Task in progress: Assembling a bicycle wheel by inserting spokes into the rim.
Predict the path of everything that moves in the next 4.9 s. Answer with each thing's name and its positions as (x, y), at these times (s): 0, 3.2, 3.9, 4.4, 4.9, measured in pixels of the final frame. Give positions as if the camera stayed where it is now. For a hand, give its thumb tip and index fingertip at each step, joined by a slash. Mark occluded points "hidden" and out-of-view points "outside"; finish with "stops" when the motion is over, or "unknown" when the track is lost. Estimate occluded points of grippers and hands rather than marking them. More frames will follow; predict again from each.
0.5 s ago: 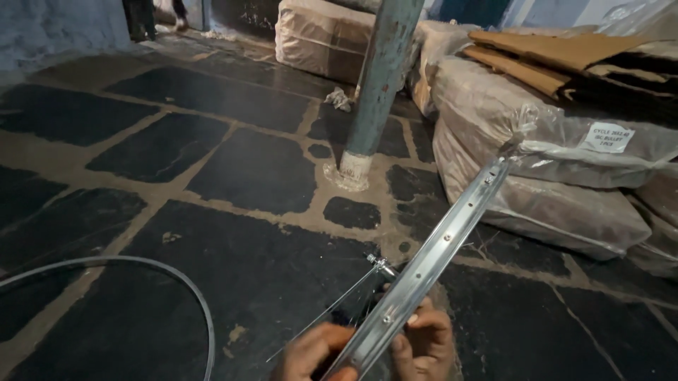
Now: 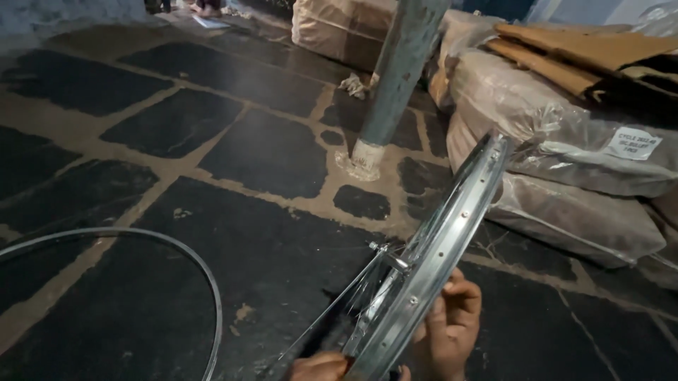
silver bicycle wheel with hub and spokes: (415, 270) (425, 277) (416, 270) (421, 271) (422, 283)
left hand: (352, 372)/(354, 368) outside/(414, 362) (391, 369)/(404, 366) unknown
right hand: (433, 299)/(444, 289) outside outside/(400, 361) (403, 378)/(396, 368) outside

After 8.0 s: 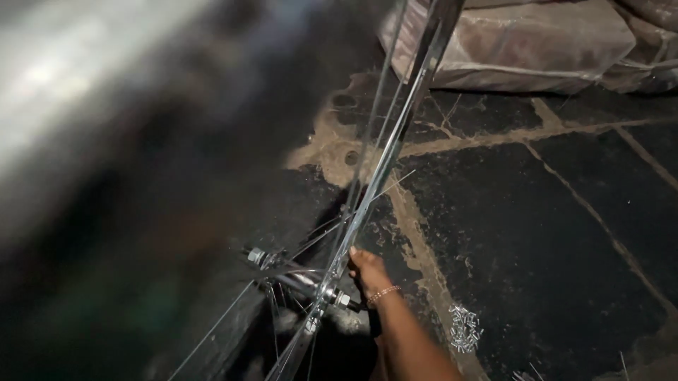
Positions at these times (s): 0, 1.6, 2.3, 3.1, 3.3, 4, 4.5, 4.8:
silver bicycle wheel with hub and spokes: hidden (301, 266) outside outside outside outside outside outside
right hand: (351, 247)/(350, 259) outside outside outside outside outside outside outside

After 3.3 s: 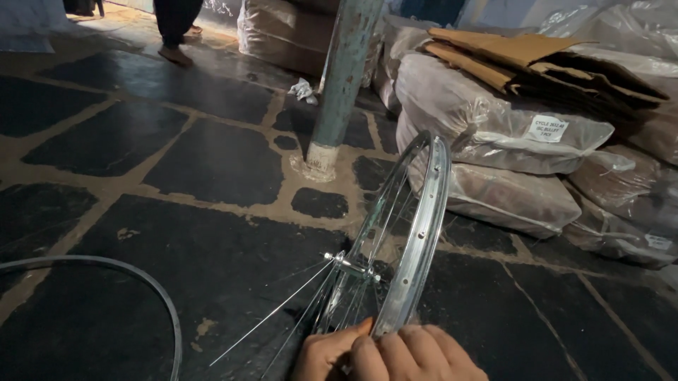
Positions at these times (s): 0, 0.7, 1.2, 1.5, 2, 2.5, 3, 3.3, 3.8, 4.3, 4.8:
silver bicycle wheel with hub and spokes: (381, 259) (384, 268) (381, 265) (384, 266) (381, 266) (381, 264) (380, 263) (381, 262) (382, 262) (374, 258) (378, 243)
left hand: (366, 338)/(379, 342) (374, 351)/(388, 317) (375, 350)/(371, 357) (371, 351)/(369, 357) (375, 350)/(383, 316) (379, 351)/(386, 318) (377, 354)/(381, 319) (372, 351)/(377, 322) (364, 342)/(375, 322) (347, 307)/(360, 312) (329, 301)/(318, 284)
right hand: (363, 346)/(375, 341) (414, 346)/(400, 319) (365, 351)/(372, 326) (372, 345)/(375, 319) (384, 328)/(389, 319) (383, 330)/(395, 325) (388, 332)/(394, 320) (385, 337)/(394, 329) (375, 347)/(373, 333) (388, 308)/(380, 289) (345, 292)/(332, 288)

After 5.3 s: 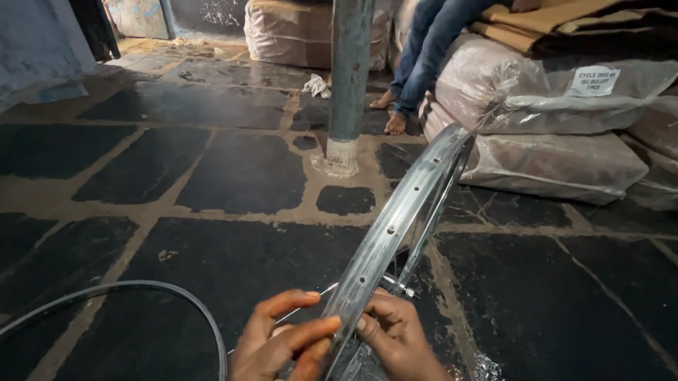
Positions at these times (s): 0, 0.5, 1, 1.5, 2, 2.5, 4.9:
left hand: (327, 341)/(330, 328) (318, 349)/(320, 332) (320, 347)/(323, 328) (313, 342)/(316, 326) stops
right hand: (357, 318)/(342, 314) (352, 323)/(340, 318) (354, 320)/(341, 317) (352, 320)/(342, 318) (353, 323)/(329, 320) (339, 337)/(327, 324) (321, 240)/(353, 209)

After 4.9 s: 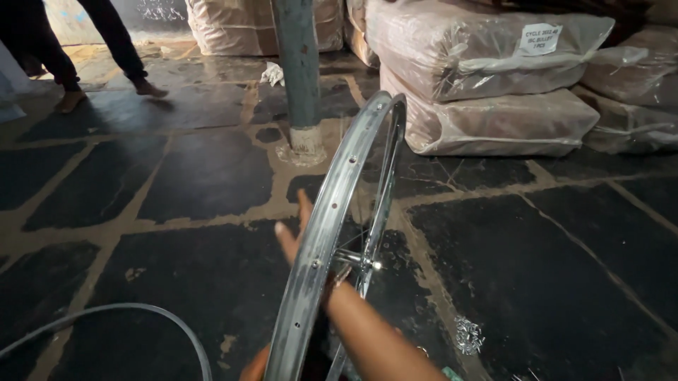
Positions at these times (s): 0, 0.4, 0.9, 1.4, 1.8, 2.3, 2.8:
right hand: (273, 234)/(304, 197) (268, 298)/(284, 273) (287, 315)/(294, 291) (319, 368)/(323, 330) (280, 359)/(294, 308) outside/(310, 373) (297, 338)/(297, 340)

